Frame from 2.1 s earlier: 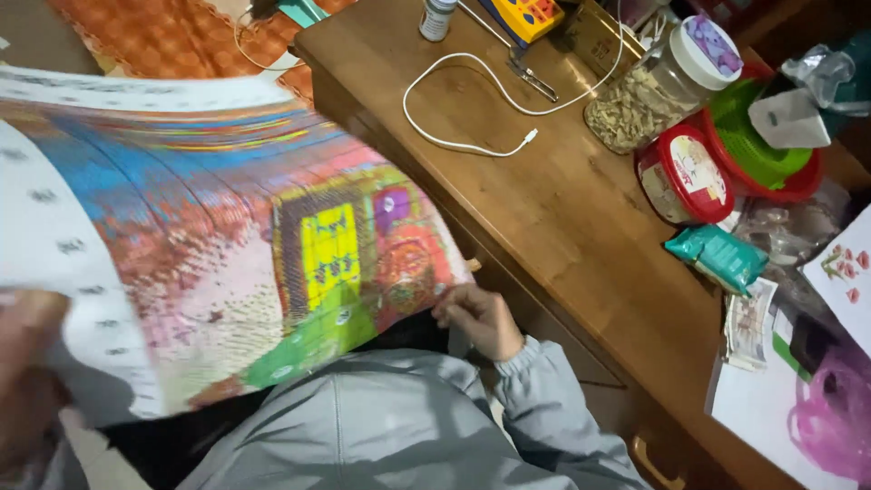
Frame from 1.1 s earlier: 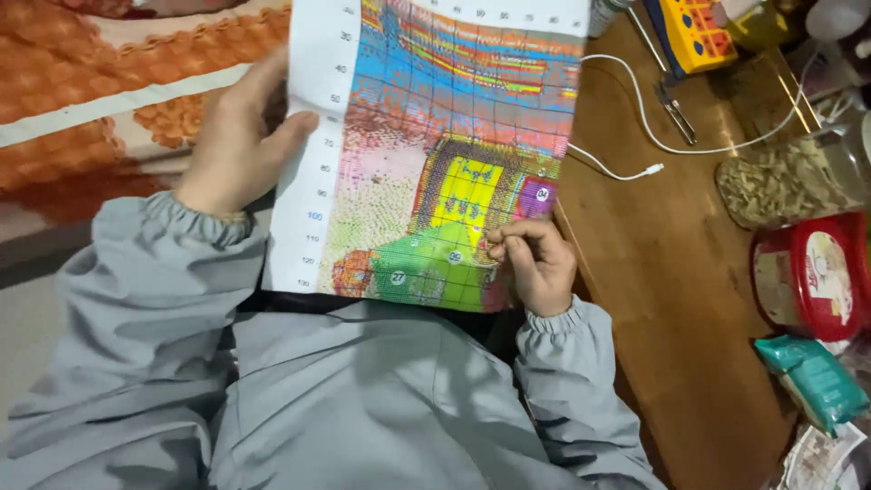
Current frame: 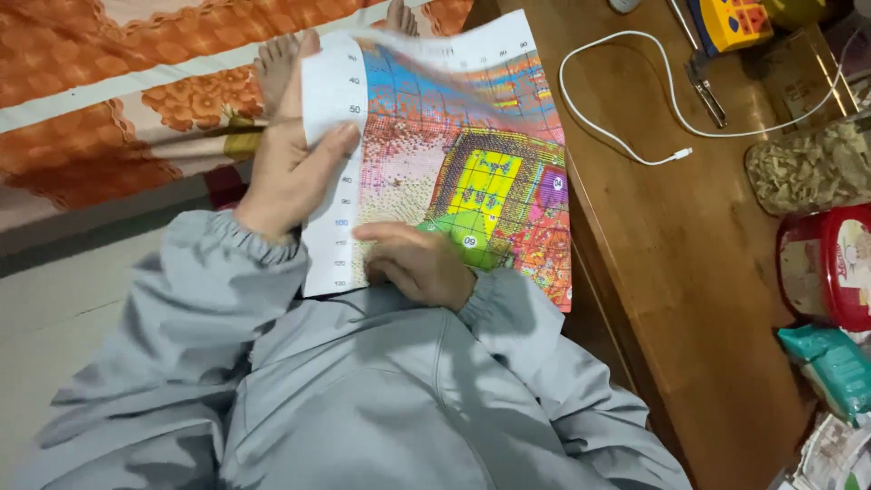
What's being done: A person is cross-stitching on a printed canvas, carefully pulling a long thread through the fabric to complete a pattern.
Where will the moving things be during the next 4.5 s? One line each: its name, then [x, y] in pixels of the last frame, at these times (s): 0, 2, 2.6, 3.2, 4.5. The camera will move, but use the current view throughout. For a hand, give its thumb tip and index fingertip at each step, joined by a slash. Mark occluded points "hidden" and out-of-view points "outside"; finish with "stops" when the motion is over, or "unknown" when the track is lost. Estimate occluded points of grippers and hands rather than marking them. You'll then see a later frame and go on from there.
left hand: [334, 122]/[345, 106] [370, 195]/[367, 160] [381, 196]/[373, 169] [384, 198]/[374, 171] [395, 201]/[387, 169]

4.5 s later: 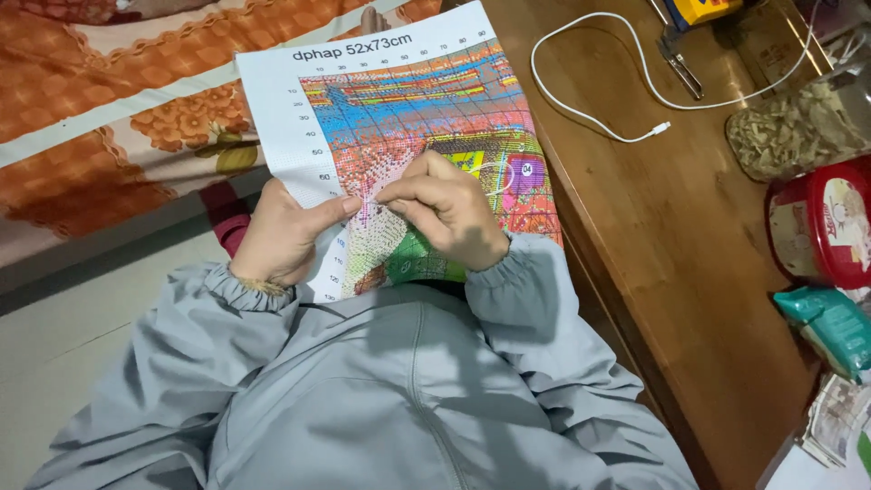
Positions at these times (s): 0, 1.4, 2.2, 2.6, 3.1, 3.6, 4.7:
needle with white thread: [377, 203] [373, 201] [351, 202] [377, 211] [601, 211] [629, 191] [372, 202]
right hand: [394, 196]/[377, 196] [391, 196]/[378, 196] [353, 188]/[356, 201] [405, 211]/[395, 205] [854, 230]/[845, 207] outside [395, 205]/[376, 201]

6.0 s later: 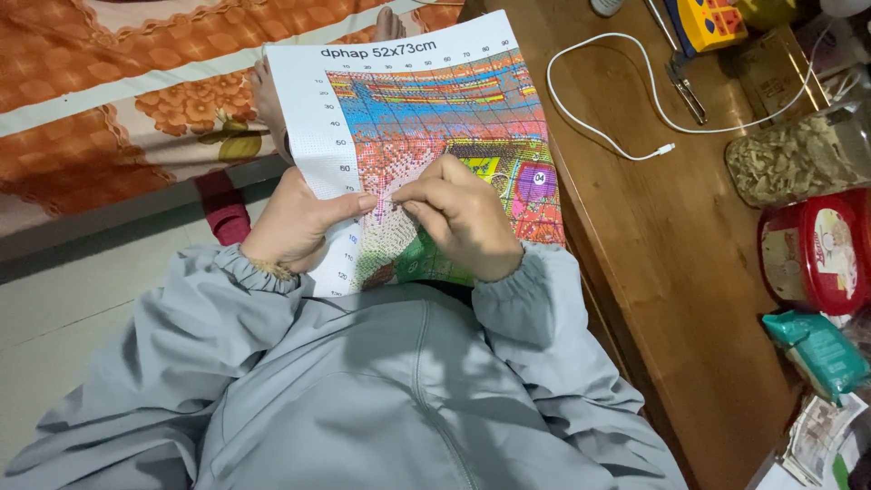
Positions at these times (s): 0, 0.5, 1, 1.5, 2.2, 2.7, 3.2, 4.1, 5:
needle with white thread: [392, 203] [390, 202] [382, 203] [383, 193] [640, 208] [426, 203] [387, 201] [385, 199] [391, 203]
left hand: [389, 199]/[382, 165] [391, 199]/[386, 165] [390, 207]/[383, 171] [386, 201]/[381, 169] [371, 203]/[368, 160] [384, 197]/[377, 164] [385, 202]/[377, 168] stops
right hand: [408, 196]/[396, 195] [409, 198]/[395, 197] [381, 202]/[378, 196] [406, 199]/[392, 213] outside [453, 200]/[442, 196] [407, 202]/[391, 198] stops

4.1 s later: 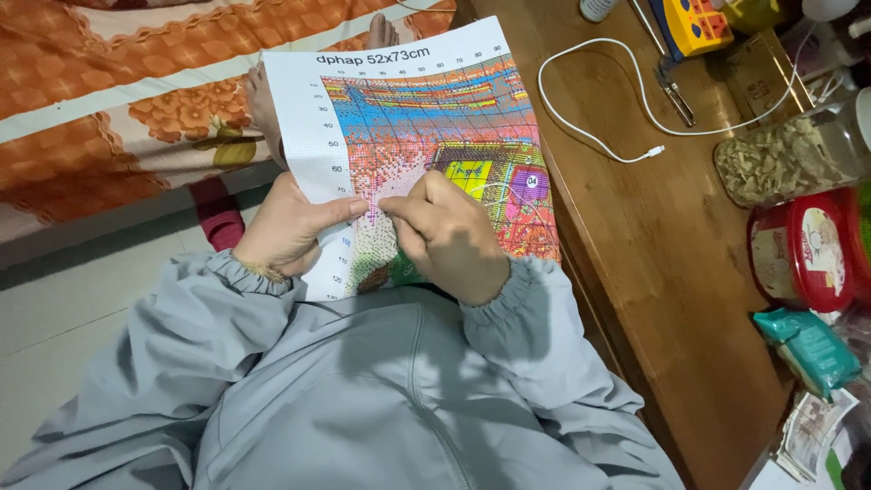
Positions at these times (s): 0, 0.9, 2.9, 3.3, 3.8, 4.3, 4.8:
needle with white thread: [378, 204] [384, 208] hidden [400, 234] [382, 207] stops

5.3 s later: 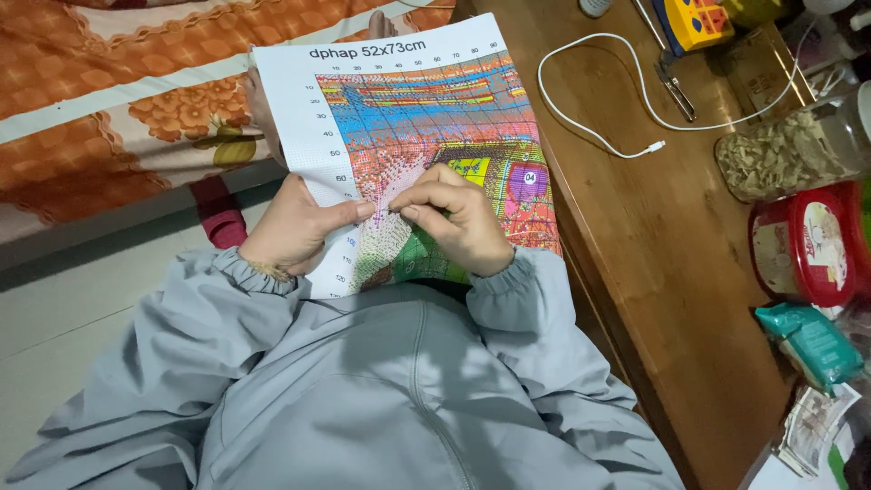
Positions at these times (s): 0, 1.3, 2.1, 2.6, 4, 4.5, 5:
needle with white thread: [388, 210] [362, 199] [400, 198] [375, 201] [623, 198] [385, 245] [386, 204]
left hand: [389, 204]/[383, 167] [357, 204]/[348, 177] [346, 186]/[338, 169] [387, 211]/[381, 186] [374, 204]/[368, 185] [380, 205]/[373, 184] [382, 207]/[373, 185]
right hand: [403, 207]/[392, 202] [368, 194]/[369, 200] [426, 200]/[420, 184] [390, 200]/[378, 194] outside/[858, 200] [401, 234]/[392, 235] [408, 207]/[389, 204]

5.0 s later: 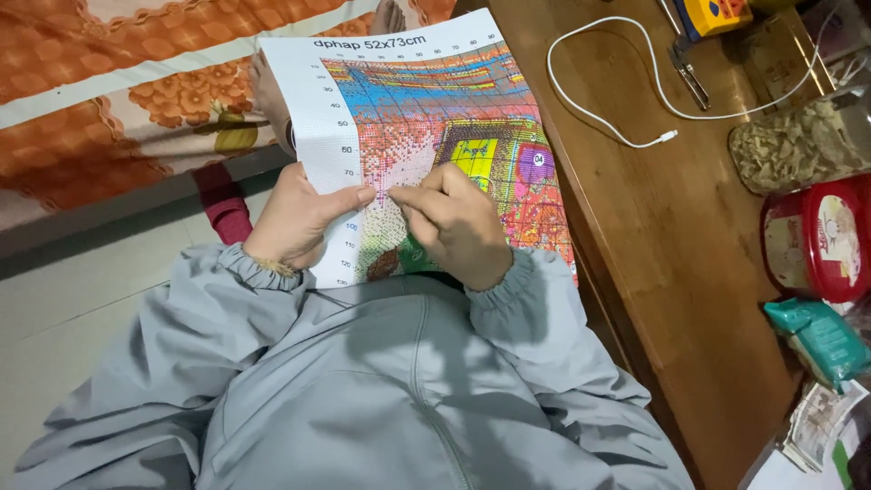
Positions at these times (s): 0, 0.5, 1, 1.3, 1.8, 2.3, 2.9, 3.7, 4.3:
needle with white thread: [388, 193] [388, 192] [394, 194] [393, 195] [398, 196] [377, 195] [543, 195] [494, 190] [394, 194]
left hand: [383, 196]/[375, 173] [386, 197]/[378, 174] [389, 194]/[381, 170] [388, 194]/[380, 170] [397, 192]/[389, 160] [392, 199]/[388, 167] [384, 195]/[375, 173] [386, 191]/[378, 169] [395, 195]/[386, 167]
right hand: [410, 196]/[391, 193] [409, 193]/[395, 193] [407, 188]/[397, 192] [411, 190]/[399, 189] [415, 192]/[404, 191] [383, 190]/[379, 189] [648, 189]/[666, 190] [529, 179]/[524, 178] [413, 195]/[398, 195]

